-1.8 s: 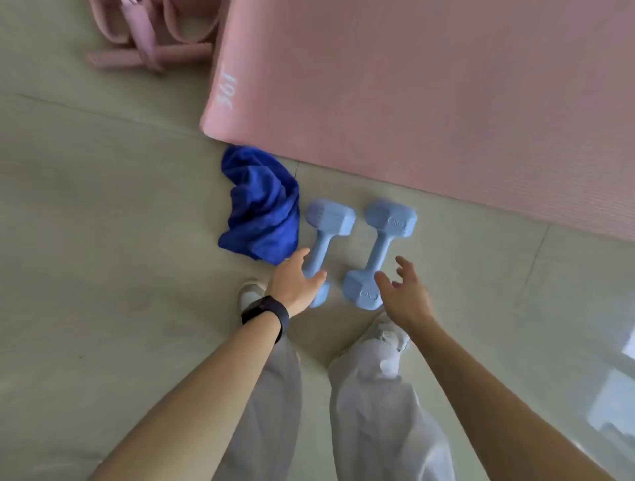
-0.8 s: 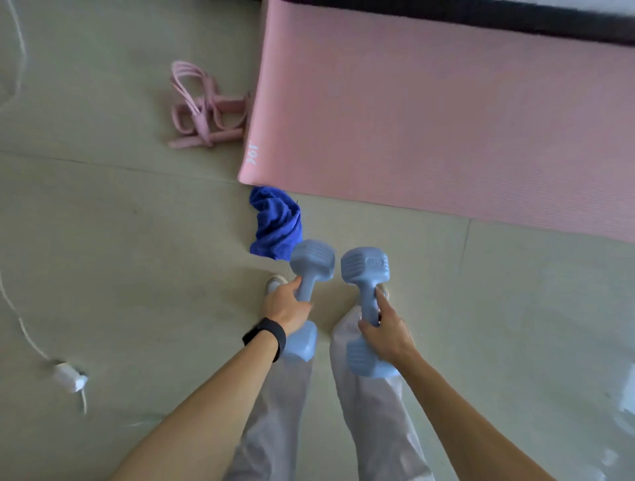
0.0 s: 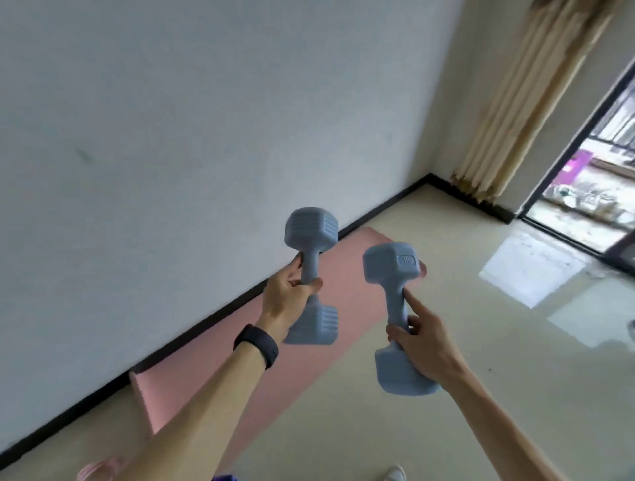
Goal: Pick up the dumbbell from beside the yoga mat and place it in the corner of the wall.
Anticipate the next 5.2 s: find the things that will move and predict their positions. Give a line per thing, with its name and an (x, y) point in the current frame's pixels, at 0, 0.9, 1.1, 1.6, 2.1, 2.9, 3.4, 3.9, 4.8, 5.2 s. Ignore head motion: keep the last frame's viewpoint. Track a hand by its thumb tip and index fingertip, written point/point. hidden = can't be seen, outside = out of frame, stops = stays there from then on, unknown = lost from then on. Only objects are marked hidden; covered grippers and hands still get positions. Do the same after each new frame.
light blue dumbbell: (311, 276) (577, 146) (580, 141) (568, 134) (536, 144) (493, 190) (481, 217) (481, 217) (487, 209) (487, 209)
light blue dumbbell: (398, 317) outside outside outside (592, 142) (513, 196) (497, 222) (495, 220) (500, 211) (500, 211)
left hand: (323, 282)/(316, 252) (587, 149)/(590, 126) (590, 144)/(586, 129) (577, 133)/(568, 125) (543, 142)/(533, 141) (498, 191)/(489, 192) (484, 220)/(479, 219) (483, 219)/(478, 216) (539, 131)/(539, 133) (553, 83)/(549, 83)
right hand: (390, 327)/(396, 289) outside outside outside (585, 147)/(591, 139) (508, 197)/(510, 200) (492, 225)/(497, 225) (490, 222)/(498, 223) (563, 122)/(562, 124) (574, 81)/(573, 79)

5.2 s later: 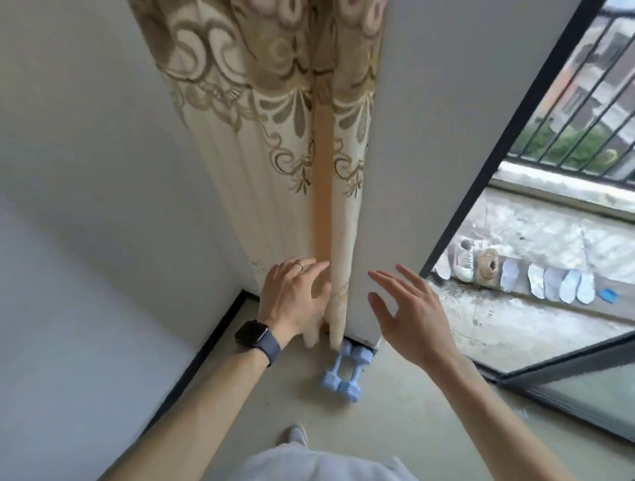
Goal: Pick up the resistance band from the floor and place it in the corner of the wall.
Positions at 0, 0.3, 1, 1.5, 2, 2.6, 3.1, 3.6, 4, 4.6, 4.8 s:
left hand: (325, 285)/(323, 266) (215, 370)/(204, 341) unknown
right hand: (372, 295)/(371, 273) (304, 324)/(289, 296) unknown

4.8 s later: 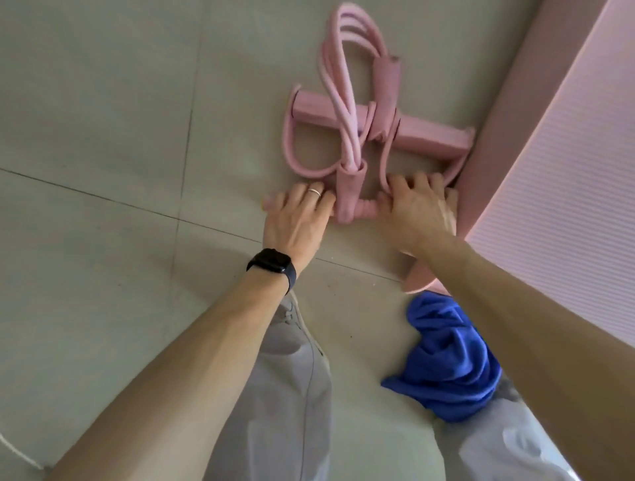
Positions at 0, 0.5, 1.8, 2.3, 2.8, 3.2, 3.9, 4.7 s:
left hand: (313, 218)/(322, 199) outside/(151, 371) unknown

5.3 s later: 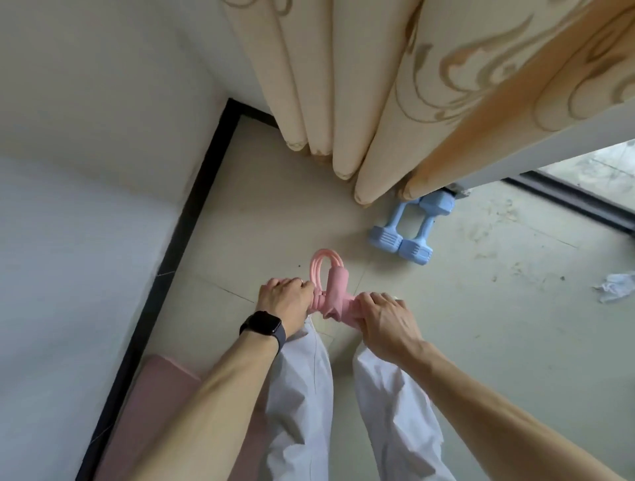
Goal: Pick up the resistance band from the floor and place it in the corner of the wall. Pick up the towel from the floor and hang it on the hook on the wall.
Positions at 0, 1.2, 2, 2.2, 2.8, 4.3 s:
pink pedal resistance band: (333, 298) (339, 203) (339, 195) (339, 195) (339, 195) hidden
left hand: (300, 307)/(311, 289) (310, 224)/(319, 195) (307, 227)/(321, 195) (302, 246)/(308, 212) outside unknown
right hand: (360, 315)/(361, 307) (339, 236)/(351, 214) (351, 246)/(360, 220) (343, 264)/(348, 241) unknown

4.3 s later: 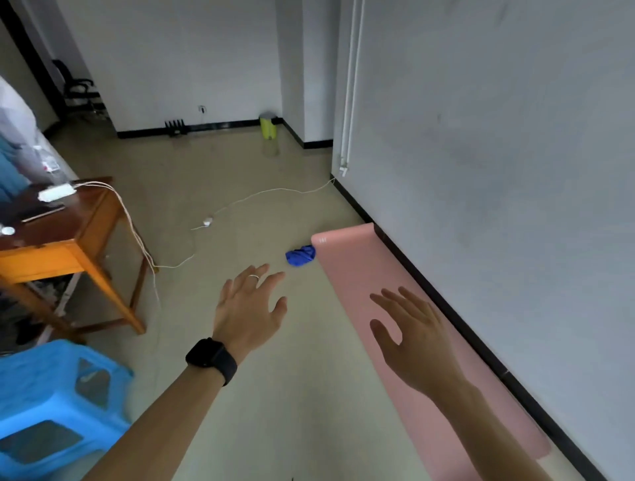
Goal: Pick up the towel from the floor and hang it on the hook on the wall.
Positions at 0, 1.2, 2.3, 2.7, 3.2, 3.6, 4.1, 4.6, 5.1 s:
blue towel: (301, 256) (301, 256) (301, 256) (301, 256) (301, 256) (303, 253) (304, 207) (315, 154) (303, 140)
left hand: (280, 297)/(280, 272) (240, 169)/(242, 165) (282, 177)/(285, 178) (285, 209)/(290, 209) (289, 246)/(295, 244) (285, 247)/(292, 246) (297, 198)/(302, 201) (315, 144)/(321, 147) (314, 132)/(320, 129)
right hand: (376, 322)/(372, 298) (287, 168)/(289, 162) (295, 178)/(297, 180) (299, 214)/(302, 217) (295, 248)/(306, 250) (298, 253)/(300, 254) (304, 205)/(307, 206) (307, 156)/(313, 148) (293, 141)/(300, 137)

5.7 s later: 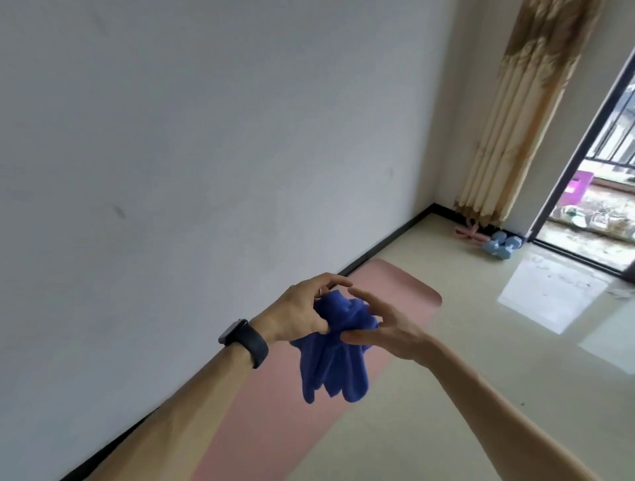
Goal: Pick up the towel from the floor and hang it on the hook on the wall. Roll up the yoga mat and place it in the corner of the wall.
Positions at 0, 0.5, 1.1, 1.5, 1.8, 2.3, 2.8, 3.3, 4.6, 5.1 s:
blue towel: (335, 344) (441, 258) (517, 189) (547, 153) (523, 132) (470, 81) (437, 31) (427, 43) hidden hidden
left hand: (322, 325)/(352, 285) (419, 233)/(428, 233) (521, 158)/(515, 153) (533, 128)/(531, 130) (509, 101)/(507, 103) (462, 51)/(459, 53) outside (418, 9)/(421, 2) (474, 222)/(461, 225) (412, 290)/(397, 296)
right hand: (348, 336)/(341, 302) (479, 231)/(483, 227) (544, 162)/(549, 161) (549, 131)/(550, 134) (532, 104)/(533, 107) (482, 51)/(482, 53) outside (434, 1)/(429, 1) (466, 188)/(455, 192) (404, 245)/(391, 251)

